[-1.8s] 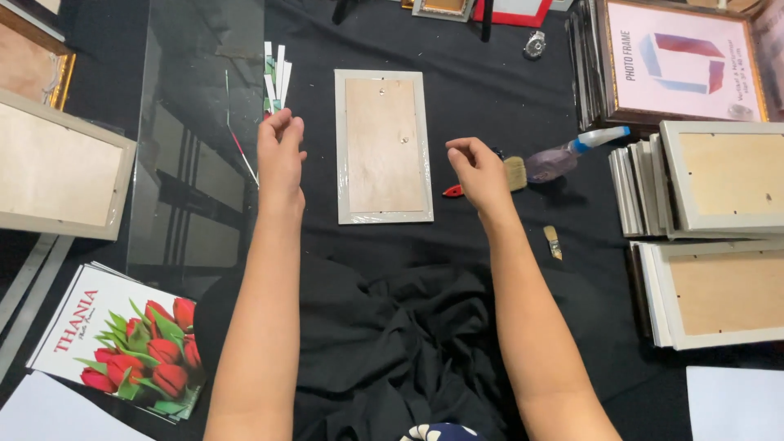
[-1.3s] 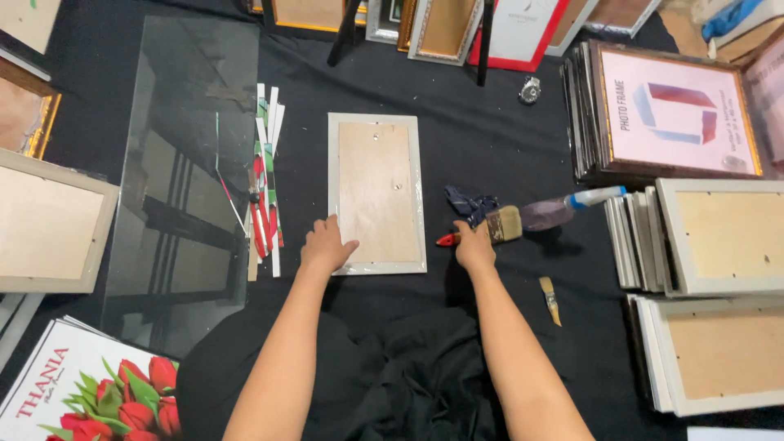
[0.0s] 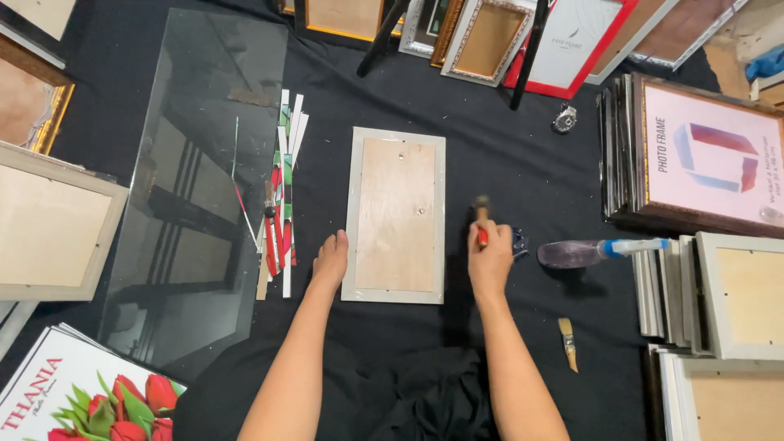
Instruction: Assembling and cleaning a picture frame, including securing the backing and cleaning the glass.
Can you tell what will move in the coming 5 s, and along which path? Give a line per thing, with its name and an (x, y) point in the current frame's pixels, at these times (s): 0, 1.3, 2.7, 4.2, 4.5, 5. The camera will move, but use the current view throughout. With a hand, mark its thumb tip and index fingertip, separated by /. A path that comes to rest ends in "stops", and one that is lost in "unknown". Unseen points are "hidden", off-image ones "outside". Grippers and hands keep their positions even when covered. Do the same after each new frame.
wide paintbrush with red-tipped handle: (483, 223) (464, 167) (453, 247) (509, 255) stops
left hand: (339, 229)/(333, 240) (389, 267)/(371, 240) (341, 237)/(335, 229) (346, 270)/(341, 264) (355, 274)/(351, 267) (361, 278)/(348, 265)
right hand: (475, 230)/(476, 227) (447, 178)/(450, 171) (436, 268)/(437, 262) (469, 273)/(465, 262) (454, 279)/(456, 265) (453, 268)/(456, 259)

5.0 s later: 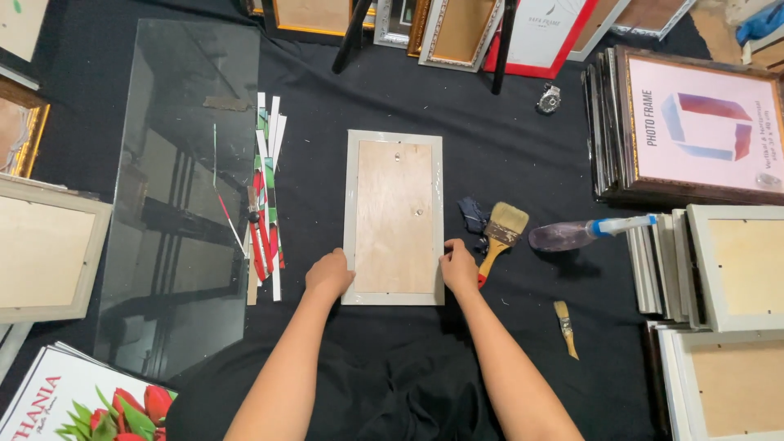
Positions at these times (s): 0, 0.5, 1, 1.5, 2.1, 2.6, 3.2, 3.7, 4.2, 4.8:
left hand: (352, 274)/(338, 262) (394, 319)/(403, 278) (385, 318)/(400, 280) (356, 280)/(327, 258) (356, 283)/(336, 259) (356, 284)/(336, 259) (358, 284)/(335, 257) (360, 269)/(335, 254) (356, 267)/(333, 253) (377, 272)/(347, 260)
right hand: (445, 257)/(447, 248) (425, 275)/(430, 252) (417, 277)/(428, 247) (419, 275)/(429, 244) (420, 282)/(428, 245) (420, 286)/(428, 245) (419, 269)/(443, 235) (417, 271)/(420, 238) (415, 268)/(419, 237) (433, 257)/(445, 249)

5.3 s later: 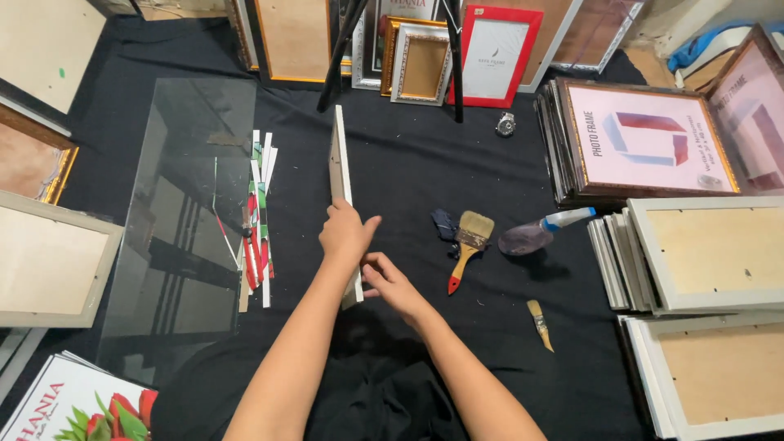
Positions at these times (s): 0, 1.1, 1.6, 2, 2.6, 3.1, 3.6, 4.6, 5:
white picture frame with tulip insert: (344, 202) (371, 230) stops
clear spray bottle with blue and white nozzle: (535, 234) (535, 234) (535, 234) (535, 234) (535, 234) (535, 234) (535, 234) (532, 232) (516, 225)
left hand: (375, 217)/(343, 207) (338, 241)/(331, 234) (334, 252)/(322, 255) (334, 257)/(327, 267) (349, 281)/(336, 284) (346, 276)/(330, 279) (341, 289)/(327, 289) (335, 277)/(307, 265) (329, 263)/(310, 265)
right hand: (360, 262)/(355, 260) (411, 258)/(416, 262) (411, 258)/(415, 260) (406, 255)/(407, 260) (413, 253)/(420, 268) (397, 261)/(407, 273) (399, 263)/(411, 279) (532, 207)/(587, 217) (535, 205)/(555, 203)

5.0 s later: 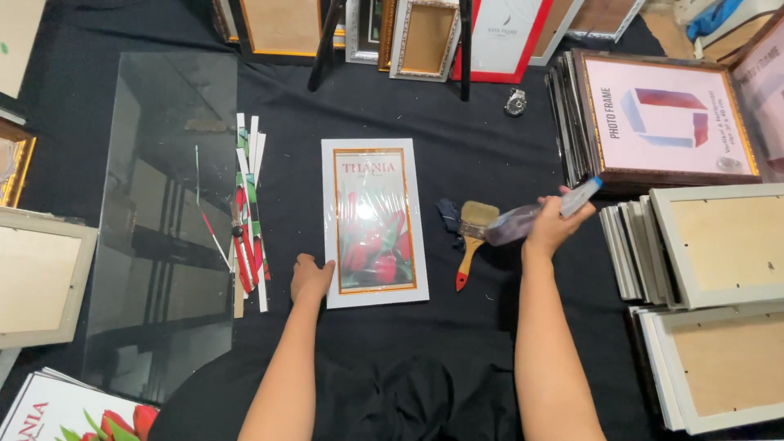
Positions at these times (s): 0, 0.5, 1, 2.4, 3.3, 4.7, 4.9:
white picture frame with tulip insert: (374, 220) (374, 220) (374, 220) (374, 221) (371, 200) (405, 209) (393, 210)
clear spray bottle with blue and white nozzle: (532, 218) (443, 291) (438, 268) (536, 236) stops
left hand: (330, 261)/(309, 262) (332, 258)/(314, 259) (334, 258)/(315, 258) (338, 266)/(316, 257) (352, 250)/(346, 236) (360, 252)/(350, 255) (347, 259)/(339, 257)
right hand: (553, 197)/(575, 195) (400, 259)/(413, 268) (409, 224)/(417, 229) (427, 259)/(440, 251) (393, 249)/(402, 244) (439, 225)/(440, 217) (427, 228)/(431, 224)

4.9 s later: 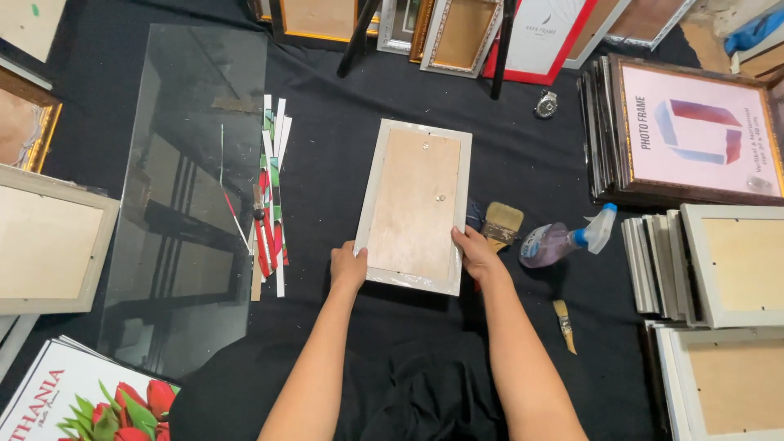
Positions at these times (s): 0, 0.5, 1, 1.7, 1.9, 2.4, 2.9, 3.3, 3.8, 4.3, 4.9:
left hand: (365, 250)/(357, 247) (369, 271)/(350, 262) (367, 273)/(346, 246) (374, 267)/(363, 250) (375, 267)/(362, 250) (375, 269)/(364, 251) (388, 286)/(372, 240) (385, 245)/(368, 219) (381, 192)/(362, 176) stops
right hand: (448, 225)/(450, 222) (431, 244)/(449, 230) (432, 250)/(451, 231) (415, 256)/(425, 249) (415, 257)/(425, 251) (415, 257)/(426, 250) (389, 284)/(403, 275) (424, 263)/(439, 243) (436, 226)/(443, 214) (425, 204)/(437, 187) (406, 154)/(409, 142)

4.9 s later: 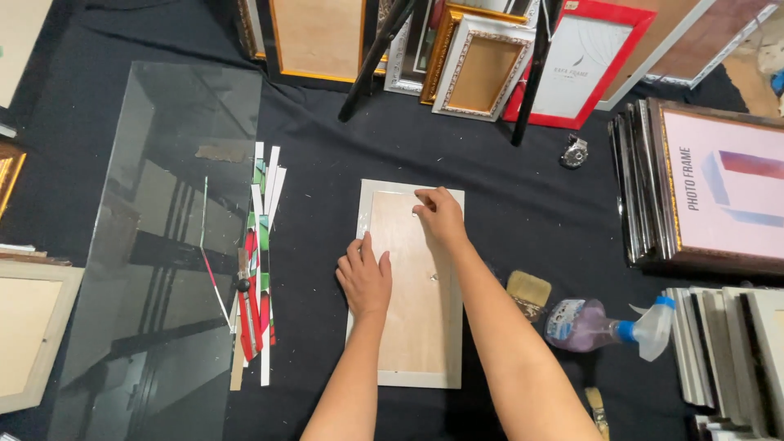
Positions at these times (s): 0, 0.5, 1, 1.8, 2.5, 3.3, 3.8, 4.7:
white picture frame with tulip insert: (408, 281) (408, 281) (408, 281) (412, 283) (382, 273) (409, 296) (404, 293) (407, 287)
left hand: (387, 254)/(366, 237) (386, 252)/(368, 235) (384, 258)/(367, 235) (387, 362)/(352, 322) (395, 307)/(379, 296) (366, 299)/(364, 291) (361, 297)/(354, 292) (357, 318)/(345, 306)
right hand: (414, 207)/(417, 193) (414, 213)/(422, 192) (446, 276)/(458, 266) (444, 340)/(455, 333) (407, 362)/(398, 351) (477, 342)/(468, 346) (458, 330)/(461, 337) (492, 324)/(511, 318)

